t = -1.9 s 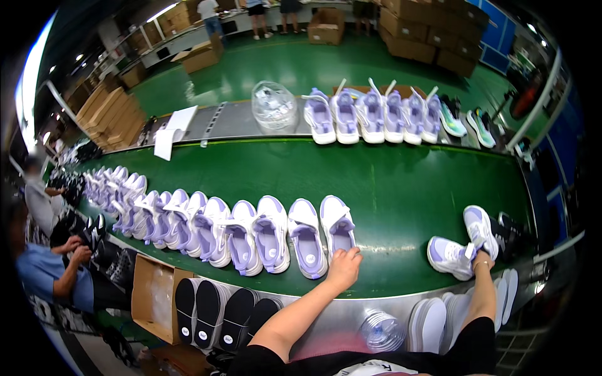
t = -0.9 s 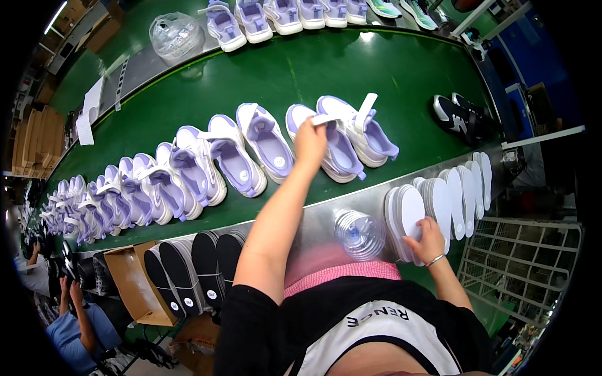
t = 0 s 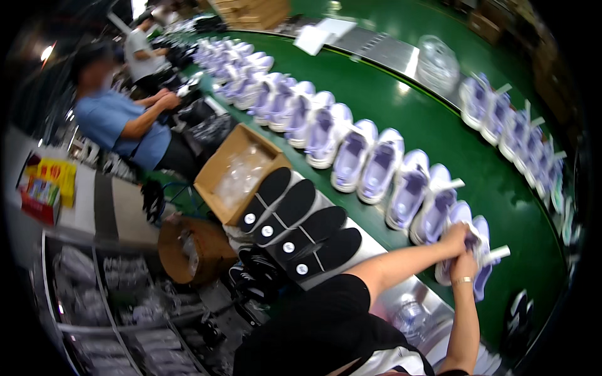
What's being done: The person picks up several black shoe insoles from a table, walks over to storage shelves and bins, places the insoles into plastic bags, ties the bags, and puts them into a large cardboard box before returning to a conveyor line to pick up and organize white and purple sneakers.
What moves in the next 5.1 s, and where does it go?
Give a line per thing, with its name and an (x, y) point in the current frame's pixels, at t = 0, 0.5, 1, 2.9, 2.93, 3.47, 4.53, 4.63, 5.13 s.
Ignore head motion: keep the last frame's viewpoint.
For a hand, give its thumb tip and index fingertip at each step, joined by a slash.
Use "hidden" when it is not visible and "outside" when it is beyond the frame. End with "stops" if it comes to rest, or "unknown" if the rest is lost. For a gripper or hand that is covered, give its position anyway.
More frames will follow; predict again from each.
white and purple sneaker: (453, 243) (455, 240) (450, 240) (435, 207) stops
white and purple sneaker: (482, 256) (482, 256) (482, 256) (464, 253) (467, 258) (465, 239) (458, 244) stops
left hand: (464, 244)/(467, 233) (462, 240)/(468, 232) (457, 239)/(463, 232) (475, 241)/(471, 231) (474, 240)/(471, 231) (467, 236)/(464, 226) (469, 232)/(463, 224) (469, 234)/(463, 230) (468, 228)/(467, 220)
right hand: (457, 257)/(457, 254) (459, 261)/(461, 261) (451, 264)/(446, 261) (464, 294)/(458, 301) (461, 284)/(458, 290) (456, 275)/(457, 270) (444, 275)/(449, 268) (450, 262)/(452, 258) (469, 258)/(467, 260)

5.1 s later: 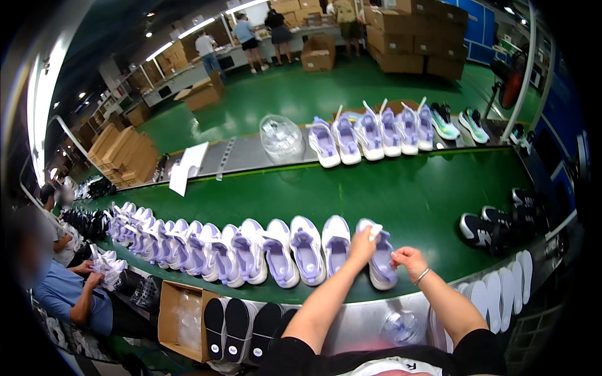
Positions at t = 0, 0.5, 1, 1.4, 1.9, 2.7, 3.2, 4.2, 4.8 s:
white and purple sneaker: (378, 254) (299, 254) stops
left hand: (376, 235)/(371, 230) (382, 306)/(381, 297) (385, 350)/(382, 340) outside outside outside outside outside outside
right hand: (394, 253)/(394, 256) (418, 332)/(424, 327) (428, 343)/(426, 336) (393, 374)/(390, 373) outside outside outside outside outside

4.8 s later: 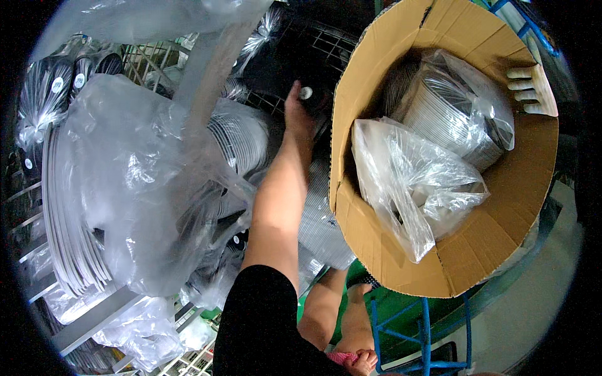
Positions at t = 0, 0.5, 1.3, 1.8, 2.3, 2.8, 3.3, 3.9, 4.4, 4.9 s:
stack of black insoles: (296, 75) (293, 91) hidden hidden hidden outside stops
stack of black insoles: hidden (276, 62) hidden hidden hidden hidden outside hidden hidden hidden
left hand: (300, 82)/(313, 82) (292, 98)/(305, 95) outside unknown

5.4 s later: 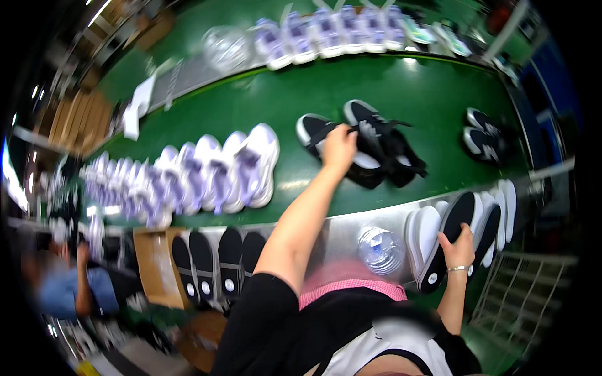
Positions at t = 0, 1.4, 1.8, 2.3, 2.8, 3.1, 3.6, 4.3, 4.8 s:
black and grey sneaker: (340, 150) (334, 163) (338, 165) (343, 164) (332, 168) (328, 168) (328, 172) (329, 165) (293, 164)
black insole: (449, 240) (345, 164) (362, 168) (357, 176) (348, 176) (343, 176) (341, 178) (359, 182) hidden
left hand: (354, 133)/(348, 129) (337, 145)/(338, 146) (337, 144)/(337, 143) (342, 144)/(343, 144) (333, 143)/(335, 145) (332, 146)/(332, 146) (331, 151)/(331, 147) (340, 145)/(341, 144) (362, 142)/(349, 114)
right hand: (443, 236)/(464, 224) (354, 174)/(354, 171) (381, 190)/(381, 182) (363, 180)/(361, 177) (361, 184)/(359, 183) (366, 196)/(365, 197) (349, 202)/(348, 191) (345, 155)/(349, 162) (400, 249)/(397, 244)

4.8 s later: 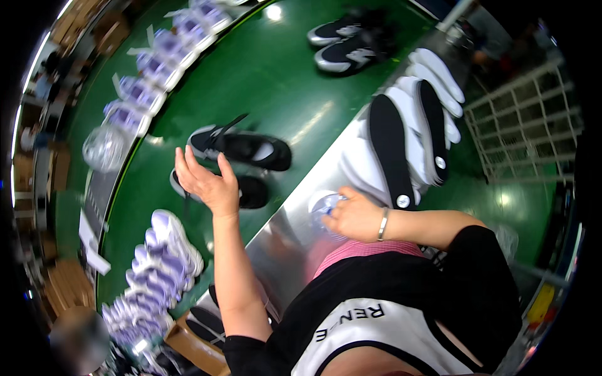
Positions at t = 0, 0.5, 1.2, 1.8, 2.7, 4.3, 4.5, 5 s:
black and grey sneaker: (240, 148) (251, 146) (243, 160) (236, 158) (246, 161) (227, 169) (228, 170) (210, 177)
black and grey sneaker: (353, 56) (353, 56) (353, 56) (353, 56) (353, 56) (353, 56) (337, 71) (272, 107)
black and grey sneaker: (340, 30) (340, 30) (340, 30) (340, 30) (340, 30) (340, 30) (327, 42) (287, 75)
black insole: hidden (432, 129) (294, 156) (250, 163) (263, 162) (237, 178) (237, 180) (221, 188)
left hand: (222, 156)/(184, 149) (243, 140)/(230, 136) (231, 144)/(227, 143) (221, 144)/(223, 145) (225, 147)/(227, 149) (228, 200)/(203, 204) (235, 192)/(204, 188) (278, 155)/(265, 147)
right hand: (339, 223)/(333, 219) (420, 135)/(439, 128) (283, 154)/(293, 155) (271, 167)/(273, 165) (289, 180)/(290, 170) (358, 47)/(355, 47) (367, 45)/(358, 42) (304, 101)/(304, 95)

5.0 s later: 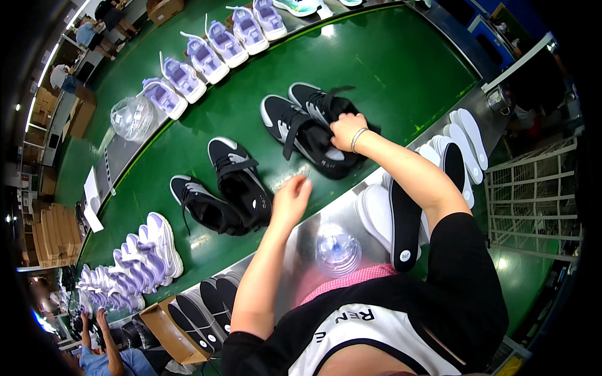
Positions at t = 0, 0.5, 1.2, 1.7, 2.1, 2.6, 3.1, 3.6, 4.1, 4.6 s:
black and grey sneaker: (309, 136) (304, 145) (302, 155) (300, 159) (297, 160) (294, 159) (294, 163) (263, 169) (250, 167) (250, 167)
black and grey sneaker: (331, 110) (324, 126) (324, 126) (324, 126) (324, 126) (324, 126) (324, 126) (324, 126) (319, 137) (309, 145)
black insole: hidden (407, 206) (313, 164) (314, 174) (306, 171) (303, 173) (307, 180) hidden hidden hidden
black insole: hidden hidden hidden hidden hidden hidden hidden hidden (445, 189) (383, 171)
left hand: (303, 185)/(292, 173) (318, 146)/(302, 128) (296, 134)/(297, 143) (290, 136)/(287, 140) (284, 141)/(285, 147) (283, 141)/(283, 147) (283, 145)/(282, 148) (271, 144)/(263, 134) (305, 131)/(295, 119) (300, 125)/(294, 122)
right hand: (340, 138)/(342, 132) (400, 211)/(427, 186) (335, 181)/(336, 179) (332, 185)/(336, 180) (319, 180)/(319, 177) (326, 194)/(327, 189) (293, 159)/(296, 164) (356, 245)/(354, 240) (438, 186)/(457, 185) (368, 159)/(371, 167)

